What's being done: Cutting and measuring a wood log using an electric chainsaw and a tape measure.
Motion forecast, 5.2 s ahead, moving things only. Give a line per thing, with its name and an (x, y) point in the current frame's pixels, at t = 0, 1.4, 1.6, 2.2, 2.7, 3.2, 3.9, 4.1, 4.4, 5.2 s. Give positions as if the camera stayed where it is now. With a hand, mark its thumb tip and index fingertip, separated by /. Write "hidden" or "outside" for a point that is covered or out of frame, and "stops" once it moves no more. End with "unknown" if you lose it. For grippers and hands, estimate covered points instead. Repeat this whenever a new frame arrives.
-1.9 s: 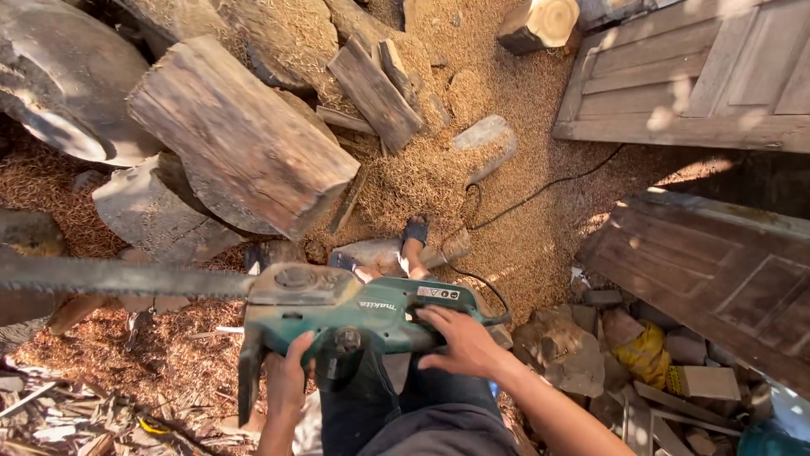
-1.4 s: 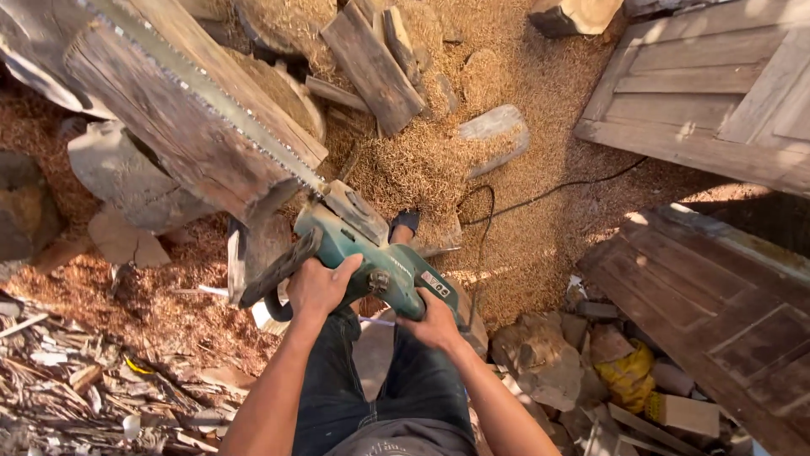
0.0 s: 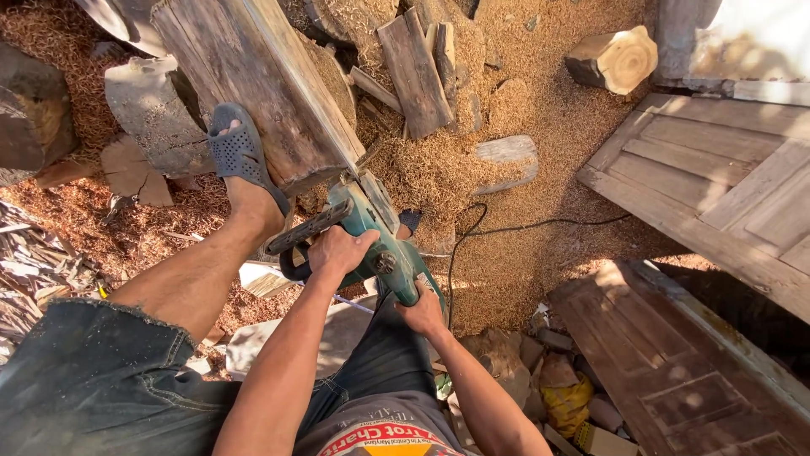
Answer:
teal electric chainsaw: (367, 222) (367, 218) (366, 217) (366, 212) (365, 214) (352, 212) (328, 191) (332, 195) (349, 211) (358, 223)
left hand: (377, 235)/(341, 234) (372, 228)/(346, 237) (375, 230)/(345, 241) (353, 243)/(342, 237) (349, 246)/(343, 243) (333, 239)/(322, 232) (300, 211)/(290, 206) (309, 215)/(298, 207) (327, 233)/(314, 226) (342, 248)/(328, 241)
right hand: (396, 305)/(408, 289) (397, 303)/(405, 292) (398, 304)/(404, 295) (401, 304)/(405, 290) (395, 313)/(405, 297) (379, 323)/(406, 303) (351, 308)/(382, 292) (355, 309)/(385, 293) (377, 310)/(392, 298) (394, 309)/(398, 297)

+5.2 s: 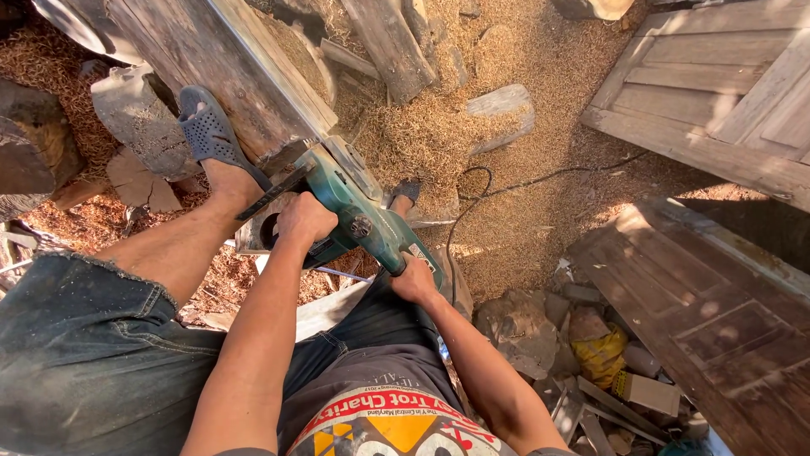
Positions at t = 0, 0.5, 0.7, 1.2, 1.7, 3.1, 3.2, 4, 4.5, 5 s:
left hand: (327, 218)/(314, 215) (333, 226)/(322, 225) (333, 227)/(321, 225) (324, 222)/(317, 220) (346, 217)/(326, 218) (346, 194)/(316, 203) stops

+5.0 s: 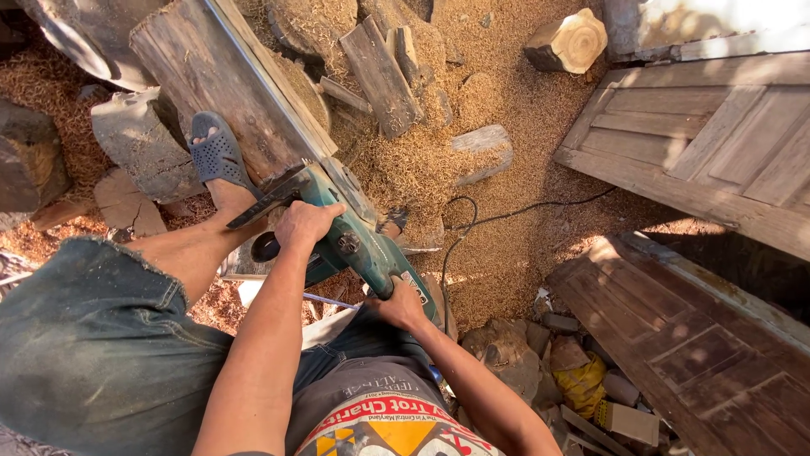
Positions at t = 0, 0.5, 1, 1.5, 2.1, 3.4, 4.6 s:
teal electric chainsaw: (334, 205) (344, 214) (344, 221) (347, 223) (347, 218) (343, 209) (345, 208)
left hand: (343, 207)/(309, 216) (350, 205)/(328, 236) (348, 211)/(327, 236) (350, 213)/(327, 236) (351, 210)/(333, 235) (350, 203)/(327, 224) (357, 215)/(328, 224)
right hand: (370, 302)/(383, 286) (380, 291)/(392, 280) (384, 291)/(391, 282) (386, 292)/(393, 281) (387, 290)/(393, 282) (387, 293)/(394, 286) (381, 298)/(394, 287)

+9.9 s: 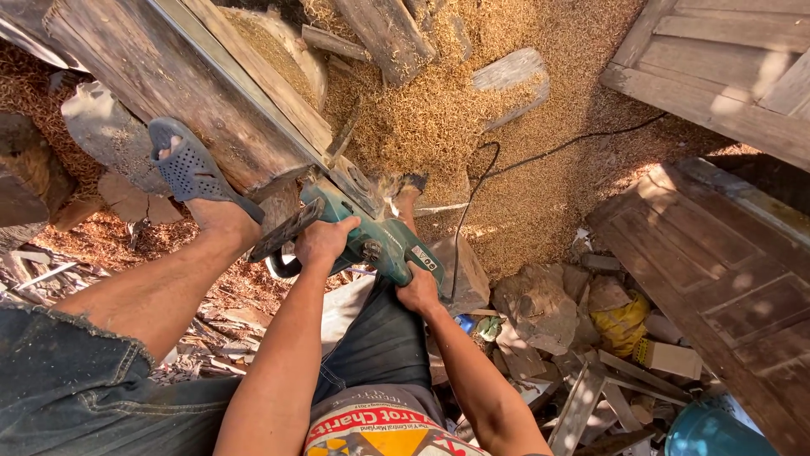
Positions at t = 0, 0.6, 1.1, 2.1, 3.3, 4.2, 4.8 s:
teal electric chainsaw: (348, 220) (337, 214) (337, 213) (347, 212) (347, 210) (345, 212) (334, 205)
left hand: (359, 222)/(326, 231) (346, 218)/(324, 230) (345, 213)/(329, 233) (357, 212)/(328, 229) (355, 213)/(333, 227) (352, 217)/(331, 234) (323, 239)/(305, 213)
right hand: (398, 279)/(403, 272) (394, 291)/(400, 281) (391, 296)/(402, 284) (401, 277)/(401, 266) (403, 288)/(403, 277) (400, 292)/(403, 279) (382, 302)/(395, 287)

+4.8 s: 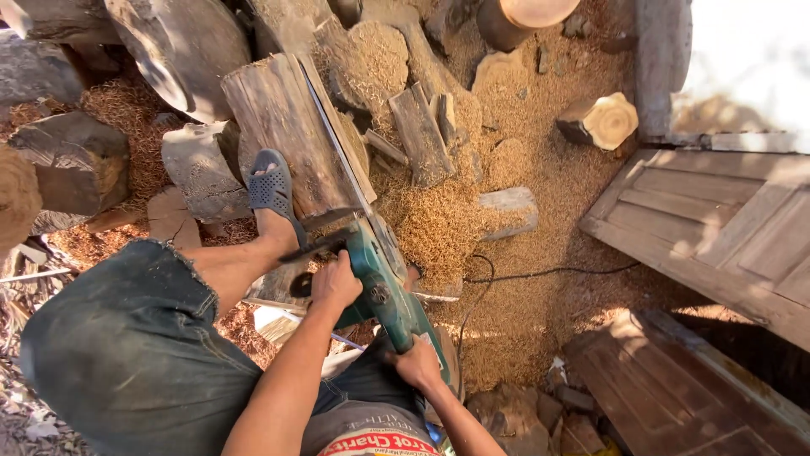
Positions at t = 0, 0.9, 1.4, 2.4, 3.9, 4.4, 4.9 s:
left hand: (353, 283)/(343, 259) (346, 270)/(340, 265) (347, 270)/(341, 266) (349, 271)/(343, 266) (345, 265)/(338, 260) (370, 286)/(353, 282) (396, 258)/(364, 264)
right hand: (389, 357)/(402, 346) (383, 352)/(395, 342) (383, 354)/(396, 344) (388, 355)/(402, 349) (376, 355)/(413, 337) (410, 356)/(418, 343) (421, 338)/(420, 327)

